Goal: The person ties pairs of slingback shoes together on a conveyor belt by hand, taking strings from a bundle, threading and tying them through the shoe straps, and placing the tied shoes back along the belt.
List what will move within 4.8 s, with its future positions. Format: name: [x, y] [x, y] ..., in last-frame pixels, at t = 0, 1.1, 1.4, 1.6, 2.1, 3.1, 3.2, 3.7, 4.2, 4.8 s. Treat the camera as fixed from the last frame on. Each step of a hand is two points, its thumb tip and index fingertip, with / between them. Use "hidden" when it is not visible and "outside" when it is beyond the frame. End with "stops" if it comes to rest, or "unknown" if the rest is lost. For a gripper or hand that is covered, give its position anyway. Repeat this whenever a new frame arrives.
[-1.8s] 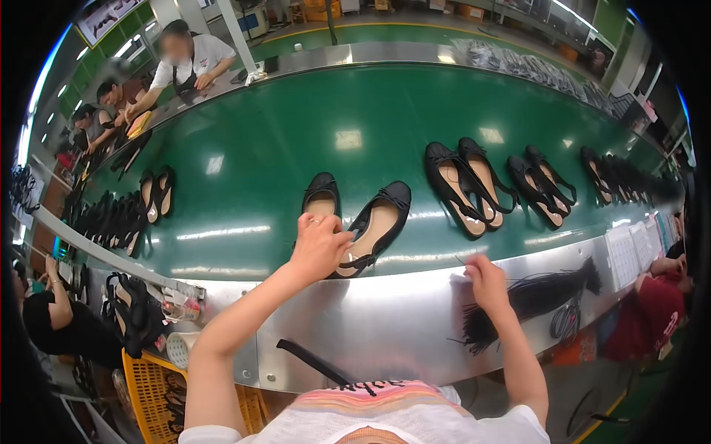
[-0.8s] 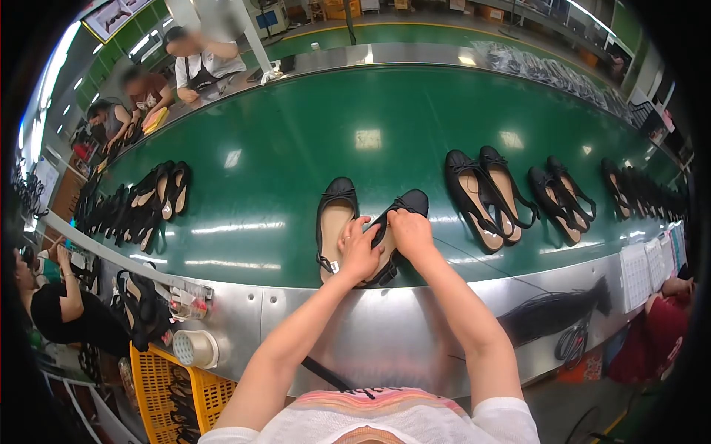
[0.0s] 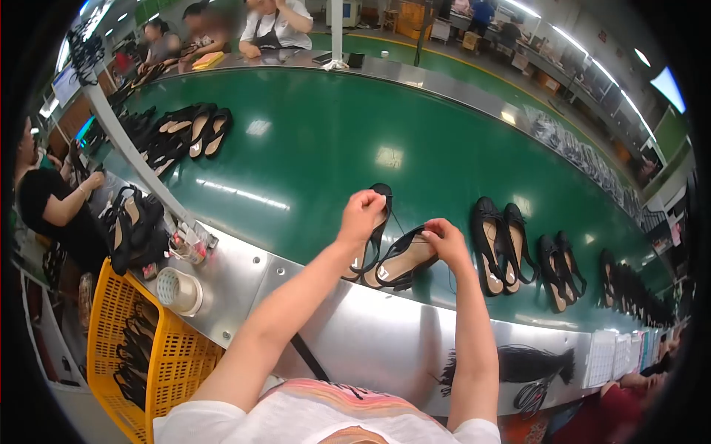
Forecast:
black slingback shoe: [373, 228] [362, 222] [363, 223] [363, 223] [366, 222] [395, 245] stops
black slingback shoe: [407, 258] [414, 251] [417, 252] [418, 251] [423, 253] [434, 266] stops
thin black string: [401, 229] [383, 235] [384, 237] [384, 236] [386, 234] [381, 230] [381, 226] [439, 237] [384, 220] [398, 250]
left hand: [384, 204]/[383, 205] [370, 225]/[369, 228] [372, 225]/[371, 229] [373, 227]/[373, 229] [375, 227]/[380, 220] [330, 202]/[327, 202] [327, 189]/[327, 190] [419, 228]/[423, 225] [373, 215]/[390, 202] [391, 241]/[395, 241]
right hand: [422, 232]/[425, 223] [385, 228]/[389, 229] [386, 231]/[389, 230] [387, 229]/[390, 230] [391, 231]/[393, 230] [422, 255]/[426, 254] [426, 257]/[430, 256] [475, 220]/[479, 220] [383, 213]/[381, 218] [399, 242]/[401, 247]

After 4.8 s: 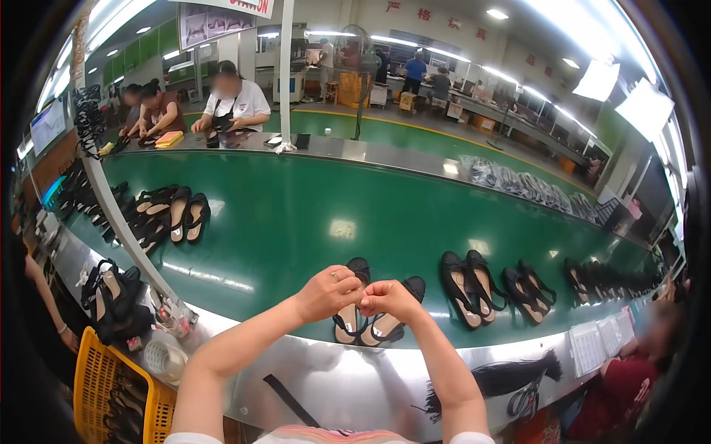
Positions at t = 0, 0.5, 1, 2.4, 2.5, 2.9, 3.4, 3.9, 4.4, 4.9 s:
black slingback shoe: [350, 307] [350, 307] [350, 307] [350, 307] [350, 307] [374, 300] [398, 287] [421, 288] [426, 292] [426, 292]
black slingback shoe: [392, 314] [392, 314] [392, 314] [392, 314] [392, 314] [406, 299] [428, 279] [446, 280] [451, 284] [451, 284]
black slingback shoe: [179, 212] [179, 212] [179, 212] [179, 212] [179, 212] [179, 212] [188, 215] [300, 240] [372, 274] [367, 272]
black slingback shoe: [197, 216] [197, 216] [197, 216] [197, 216] [197, 216] [197, 216] [206, 212] [324, 248] [396, 292] [397, 290]
thin black string: [361, 302] [371, 298] [384, 285] [407, 295] [405, 297] hidden hidden hidden [434, 294] [434, 294]
left hand: [354, 295]/[357, 295] [380, 285]/[380, 294] [384, 281]/[387, 276] [397, 301]/[390, 310] [396, 304]/[389, 311] [324, 274]/[316, 255] [208, 226]/[194, 226] [308, 265]/[305, 263] [365, 287]/[356, 287] [376, 290]/[355, 289]
right hand: [361, 296]/[363, 300] [374, 296]/[377, 291] [393, 277]/[388, 280] [425, 278]/[422, 279] [419, 282]/[418, 285] [399, 298]/[409, 291] [415, 289]/[423, 284] [433, 289]/[439, 285] [482, 367]/[481, 363] [465, 378]/[466, 377]

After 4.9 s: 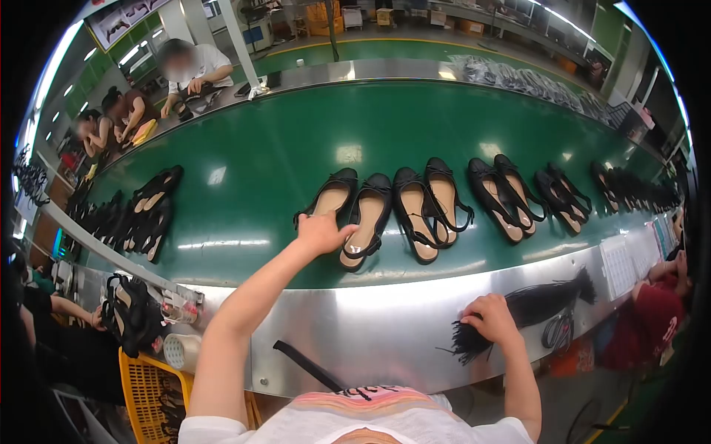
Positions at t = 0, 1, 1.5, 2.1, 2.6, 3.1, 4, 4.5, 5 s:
black slingback shoe: [330, 205] [332, 229] [331, 228] [332, 228] [332, 225] [323, 227] [338, 227] [340, 225] [344, 224]
thin black string: [460, 324] [416, 249] [431, 259] [419, 260] [432, 258] [316, 197] [357, 219] stops
left hand: [349, 222]/[329, 224] [351, 215]/[348, 210] [355, 216]/[351, 211] [356, 210]/[352, 208] [355, 218]/[352, 214] [311, 197]/[303, 197] [351, 218]/[351, 216] stops
right hand: [466, 318]/[468, 315] [374, 212]/[377, 213] [368, 224]/[371, 224] [368, 223]/[371, 224] [364, 224]/[368, 222] [324, 199]/[327, 199] [356, 219]/[362, 221] stops

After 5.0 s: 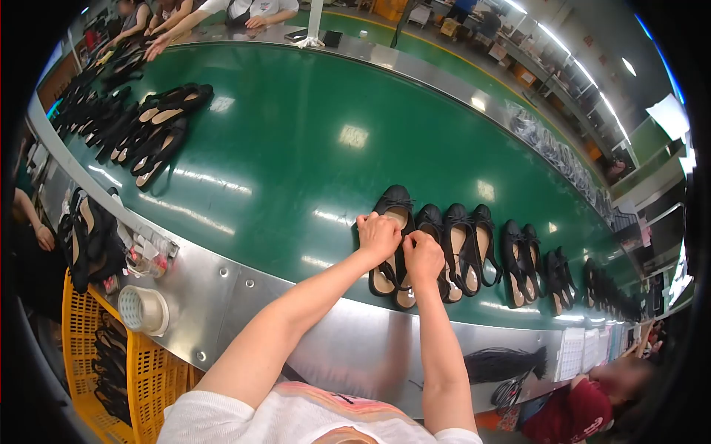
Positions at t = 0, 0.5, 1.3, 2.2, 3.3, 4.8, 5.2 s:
black slingback shoe: [389, 239] [391, 240] [396, 243] [412, 269] stops
black slingback shoe: [420, 255] [421, 256] [426, 259] [445, 282] stops
thin black string: [404, 238] [405, 239] [411, 232] [396, 235] [380, 235] [455, 238] [453, 249]
left hand: [396, 231]/[395, 233] [396, 232]/[397, 234] [405, 232]/[406, 227] [347, 209]/[346, 212] [368, 230]/[377, 226] [452, 241]/[446, 242] [450, 255]/[444, 255]
right hand: [408, 238]/[412, 238] [411, 237]/[414, 242] [412, 236]/[416, 238] [437, 252]/[444, 251] [383, 229]/[379, 229] [468, 232]/[466, 231] [465, 246]/[464, 243]

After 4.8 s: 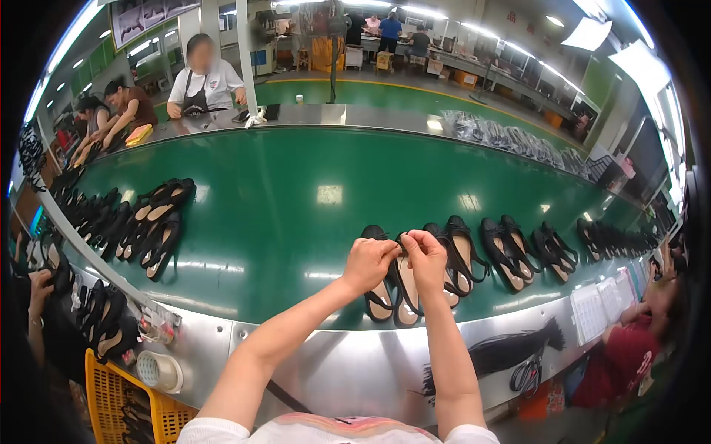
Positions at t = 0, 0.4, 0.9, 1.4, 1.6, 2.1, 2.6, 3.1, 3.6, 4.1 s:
thin black string: [399, 245] [400, 251] [421, 246] [423, 236] [422, 241] [417, 266] [416, 262] [436, 264] hidden hidden
left hand: [398, 249]/[395, 252] [400, 261]/[396, 263] [410, 248]/[413, 268] [403, 260]/[397, 258] [397, 268]/[393, 265] [400, 282]/[402, 278] [406, 268]/[411, 271] [419, 286]/[425, 280] [297, 209]/[285, 193] [165, 203]/[159, 200]
right hand: [406, 236]/[405, 236] [406, 248]/[406, 247] [408, 265]/[409, 260] [406, 251]/[401, 250] [403, 259]/[400, 258] [406, 282]/[407, 280] [409, 273]/[408, 266] [436, 264]/[431, 265] [347, 305]/[348, 289] [311, 318]/[314, 303]

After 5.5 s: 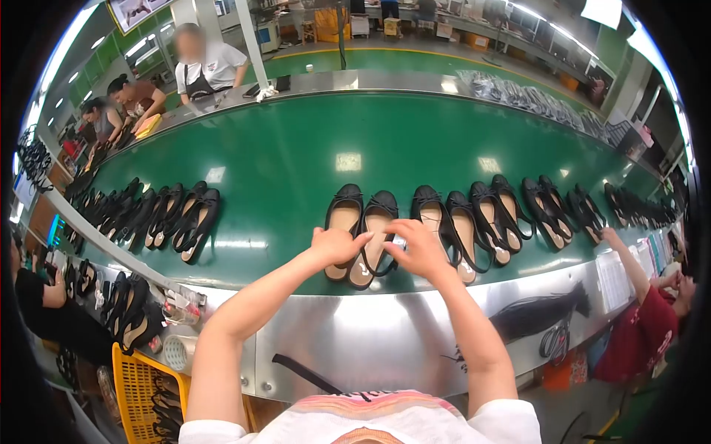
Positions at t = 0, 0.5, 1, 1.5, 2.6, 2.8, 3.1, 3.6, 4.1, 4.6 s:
black slingback shoe: [343, 225] [346, 226] [330, 228] [331, 239] [333, 239] [333, 238] [332, 239] [336, 239] [339, 239] [343, 236]
thin black string: hidden [475, 328] [462, 284] [361, 230] [403, 252] [403, 256] [403, 257] [406, 259] [408, 261] [388, 224]
left hand: [369, 240]/[349, 247] [358, 233]/[352, 237] [348, 228]/[338, 228] [353, 219]/[381, 191] [354, 228]/[382, 198] stops
right hand: [391, 247]/[392, 237] [481, 325]/[483, 323] [463, 281]/[463, 279] [364, 227]/[367, 226] [363, 227]/[366, 227] [366, 230]/[369, 233] [366, 231]/[369, 234] unknown

